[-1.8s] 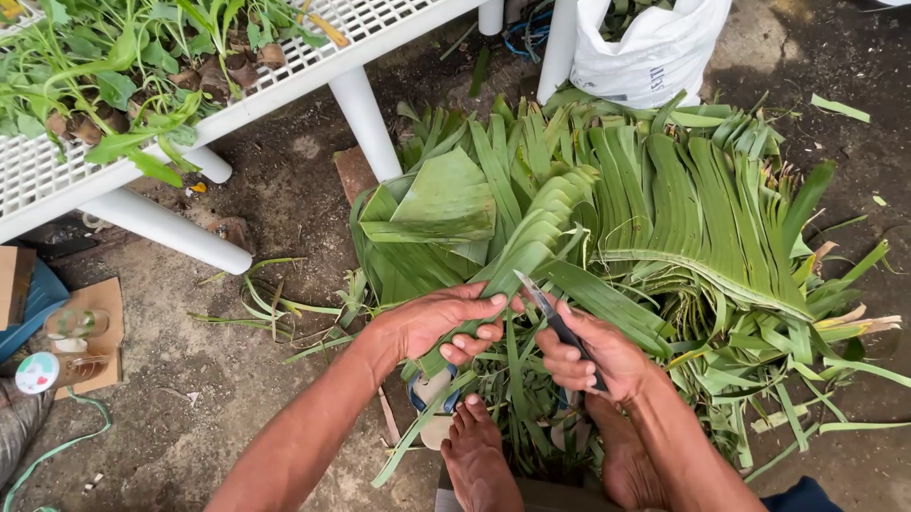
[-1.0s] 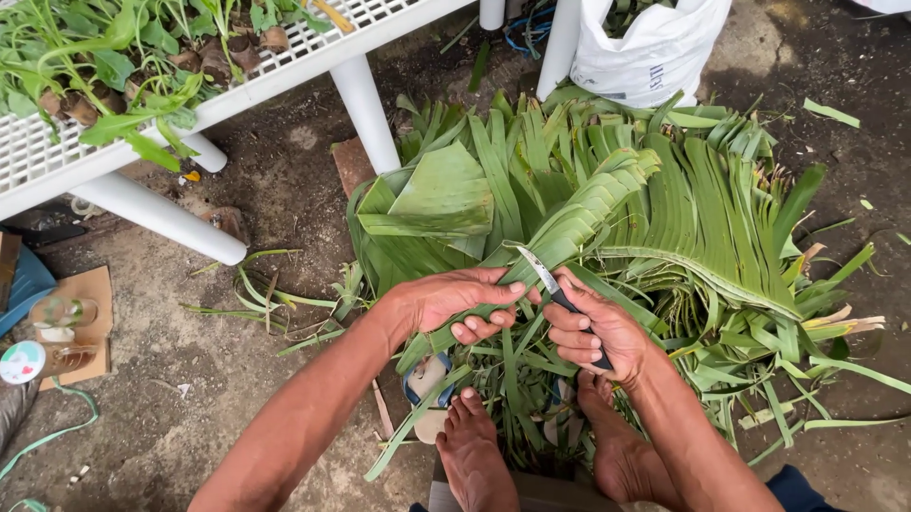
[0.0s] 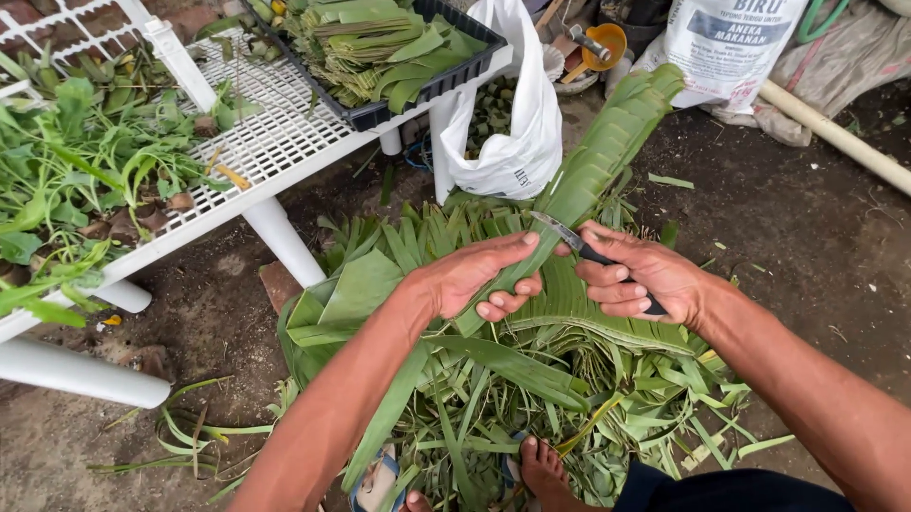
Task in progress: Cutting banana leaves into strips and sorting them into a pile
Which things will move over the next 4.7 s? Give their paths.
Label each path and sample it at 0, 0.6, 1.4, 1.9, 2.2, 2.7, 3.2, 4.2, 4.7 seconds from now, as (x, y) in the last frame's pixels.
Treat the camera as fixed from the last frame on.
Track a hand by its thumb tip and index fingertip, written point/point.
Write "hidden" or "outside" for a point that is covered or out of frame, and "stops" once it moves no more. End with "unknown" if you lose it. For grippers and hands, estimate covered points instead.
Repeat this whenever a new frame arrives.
small knife with black handle: (585, 249) (558, 257) (539, 266) (519, 267) (520, 269) (521, 267) (515, 272) (506, 292) (499, 296)
bundle of banana leaf strips with ragged tips: (572, 199) (549, 207) (526, 220) (504, 221) (503, 224) (503, 222) (502, 230) (487, 250) (489, 258)
left hand: (538, 233)/(554, 239) (508, 229)/(541, 262) (488, 241)/(521, 287) (468, 246)/(501, 274) (465, 249)/(500, 269) (465, 250)/(495, 262) (458, 251)/(488, 263) (453, 270)/(483, 289) (448, 275)/(476, 289)
right hand: (594, 235)/(567, 223) (565, 242)/(547, 231) (547, 250)/(537, 248) (527, 251)/(514, 247) (529, 252)/(514, 243) (528, 253)/(510, 239) (520, 258)/(499, 264) (512, 278)/(493, 272) (506, 286)/(482, 283)

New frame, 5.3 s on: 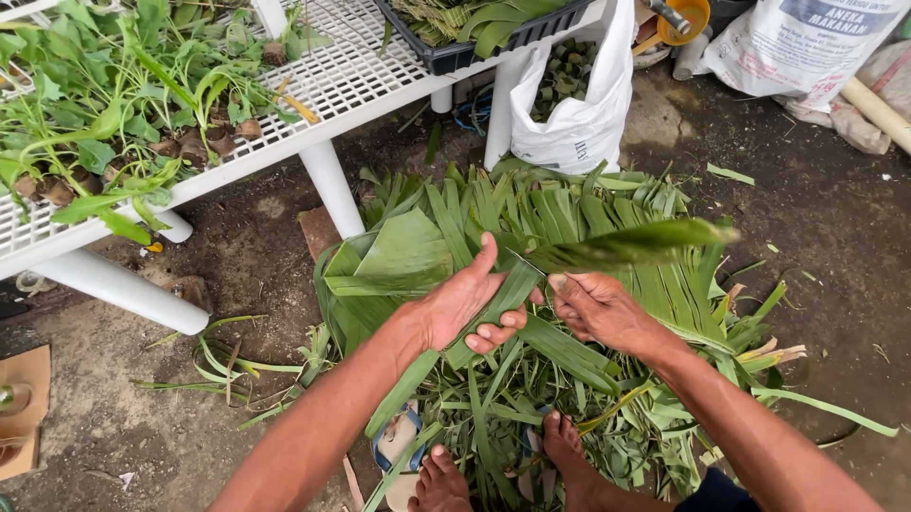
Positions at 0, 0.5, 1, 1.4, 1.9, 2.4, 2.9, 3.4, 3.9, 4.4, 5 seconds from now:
small knife with black handle: (545, 276) (550, 276) (556, 277) (562, 281) (566, 294) (563, 293) (553, 294) (540, 295) (541, 330) (558, 363) (563, 376)
bundle of banana leaf strips with ragged tips: (548, 260) (509, 344) (566, 264) (568, 243) (569, 252) (569, 257) (500, 368) (475, 367) (466, 404) (461, 431) (458, 441)
left hand: (483, 225)/(539, 293) (526, 237)/(535, 266) (502, 241)/(548, 287) (522, 255)/(546, 305) (521, 267)/(543, 323) (524, 264)/(545, 320) (527, 248)/(557, 270) (549, 323)/(522, 317) (547, 364)/(520, 349) (536, 394)/(511, 389) (524, 426)/(536, 416)
right hand: (563, 281)/(547, 297) (572, 288)/(534, 250) (576, 282)/(562, 308) (578, 281)/(557, 280) (582, 292)/(553, 276) (577, 289)/(552, 270) (556, 298)/(521, 262) (548, 309)/(527, 253) (566, 348)/(553, 361) (578, 385)/(570, 397) (582, 394)/(579, 415)

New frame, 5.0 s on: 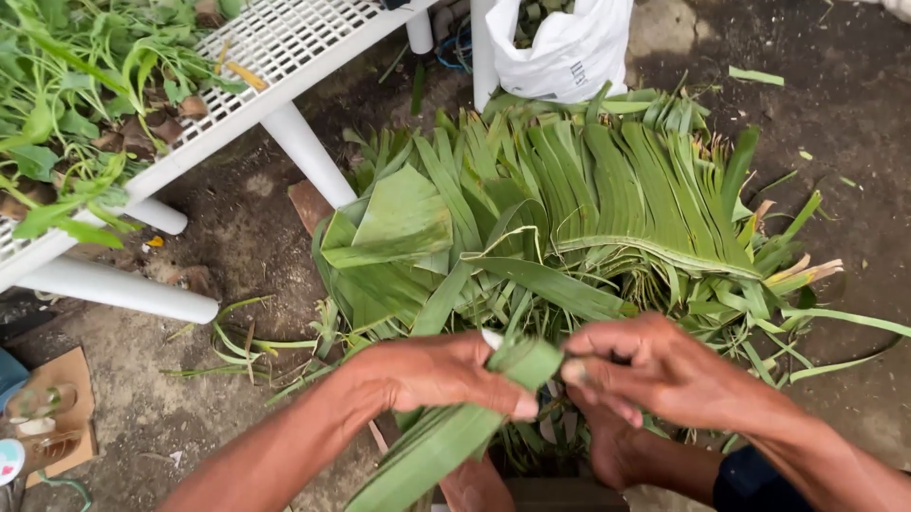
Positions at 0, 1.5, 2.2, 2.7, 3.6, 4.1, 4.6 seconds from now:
small knife with black handle: (558, 358) (574, 398) (761, 303) (634, 230) (614, 238) (675, 259) (651, 221)
bundle of banana leaf strips with ragged tips: (453, 431) (443, 441) (428, 477) (574, 285) (589, 270) (636, 288) (613, 243)
short stack of banana leaf strips: hidden hidden hidden hidden (529, 285) (423, 313) outside
left hand: (518, 414)/(536, 397) (504, 453)/(528, 438) outside/(467, 454) (560, 212)/(547, 229) (488, 192)/(569, 224) (464, 355)/(408, 281) outside/(389, 12)
right hand: (578, 378)/(577, 398) (583, 421)/(575, 442) (782, 360)/(752, 325) (619, 236)/(608, 259) (592, 275)/(596, 277) (647, 299)/(640, 299) (626, 249)/(625, 240)

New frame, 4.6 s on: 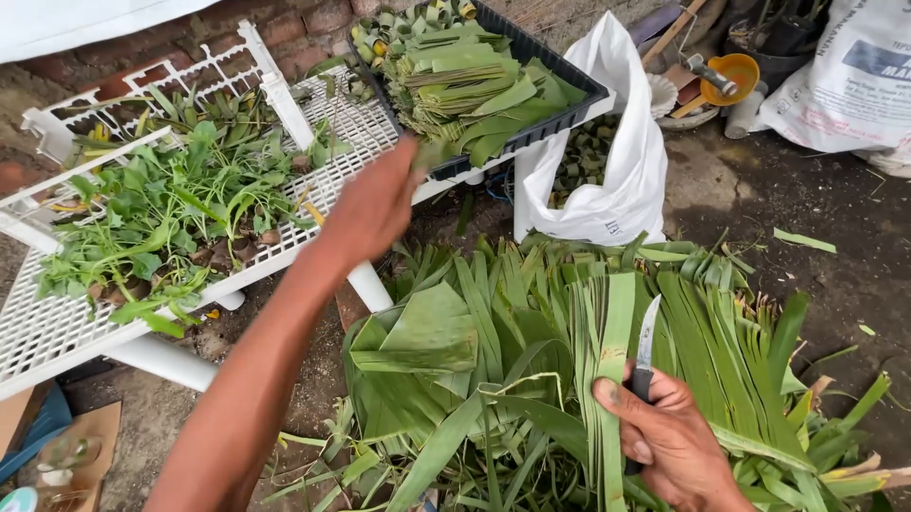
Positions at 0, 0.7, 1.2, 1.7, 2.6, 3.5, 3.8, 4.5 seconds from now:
small knife with black handle: (642, 368) (674, 352) (599, 345) (596, 379) (589, 395) (654, 384) (565, 388) (593, 373)
bundle of banana leaf strips with ragged tips: (604, 384) (629, 358) (558, 365) (509, 380) (494, 351) (420, 333) (466, 349) (512, 336)
short stack of banana leaf strips: (427, 154) (494, 51) (479, 62) stops
left hand: (423, 163)/(412, 174) (521, 39)/(489, 7) (565, 342)/(579, 327) (522, 378)/(530, 365) (483, 346)/(538, 321) (421, 312)/(462, 307) (457, 302)/(495, 310) (536, 408)/(526, 345)
right hand: (615, 393)/(617, 383) (636, 365)/(633, 367) (562, 371)/(564, 369) (596, 391)/(540, 393) (546, 422)/(531, 396) (617, 398)/(605, 357) (533, 410)/(529, 366) (558, 386)/(551, 384)

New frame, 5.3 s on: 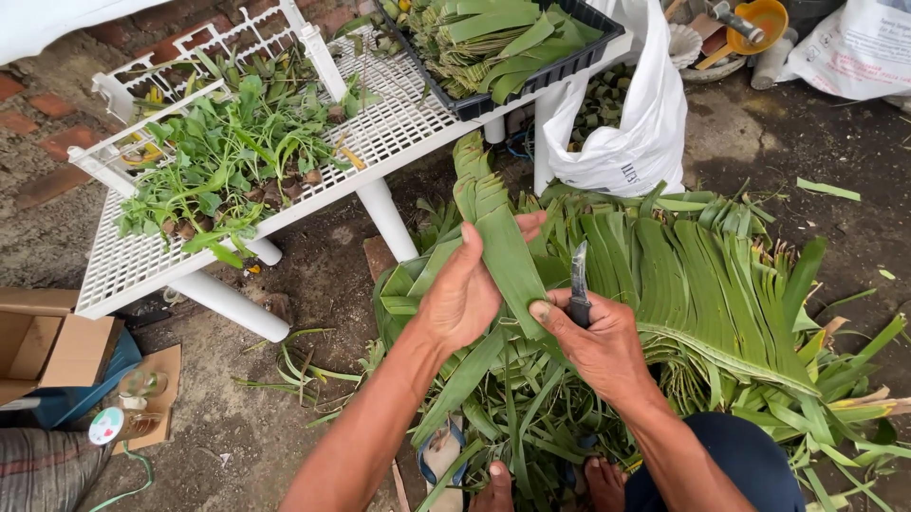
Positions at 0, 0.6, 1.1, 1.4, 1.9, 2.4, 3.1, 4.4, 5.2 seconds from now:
small knife with black handle: (578, 297) (566, 305) (565, 319) (557, 336) (558, 344) (571, 310) (566, 309) (584, 364) (573, 364)
bundle of banana leaf strips with ragged tips: (503, 245) (484, 234) (486, 242) (501, 248) (514, 252) (479, 238) (481, 235) (504, 357) (502, 354)
left hand: (464, 217)/(531, 209) (471, 203)/(506, 214) (463, 199)/(494, 216) (491, 206)/(521, 229) (510, 213)/(533, 241) (489, 216)/(504, 237) (506, 237)/(504, 207) (537, 359)/(555, 359) (531, 357)/(546, 361)
right hand: (541, 310)/(541, 311) (526, 312)/(523, 313) (579, 320)/(550, 325) (547, 343)/(556, 353) (553, 341)/(564, 356) (536, 337)/(540, 312) (529, 326)/(527, 318) (595, 348)/(555, 317) (588, 356)/(565, 321)

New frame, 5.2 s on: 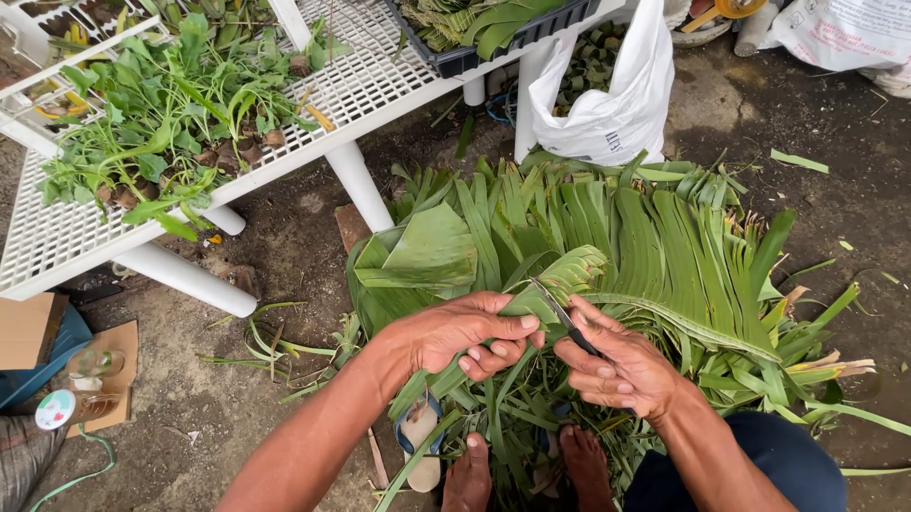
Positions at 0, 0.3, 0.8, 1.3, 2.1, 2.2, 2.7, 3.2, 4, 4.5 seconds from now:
small knife with black handle: (572, 329) (571, 329) (558, 324) (545, 320) (704, 276) (690, 271) (610, 258) (612, 249) (476, 218) hidden
bundle of banana leaf strips with ragged tips: (501, 320) (501, 324) (476, 344) (485, 339) (417, 296) (413, 277) outside outside outside hidden
left hand: (533, 323)/(547, 326) (534, 323)/(543, 331) (527, 278)/(537, 314) (539, 330)/(536, 347) (424, 267)/(445, 274) (427, 266)/(438, 266) outside outside (295, 99)/(296, 84) (319, 121)/(329, 110)
right hand: (587, 320)/(565, 285) (585, 319)/(562, 285) (558, 318)/(533, 293) (563, 335)/(545, 275) (706, 280)/(699, 241) (690, 284)/(671, 254) (609, 279)/(593, 256) (608, 265)/(594, 243) (485, 228)/(486, 198) (345, 71)/(358, 45)

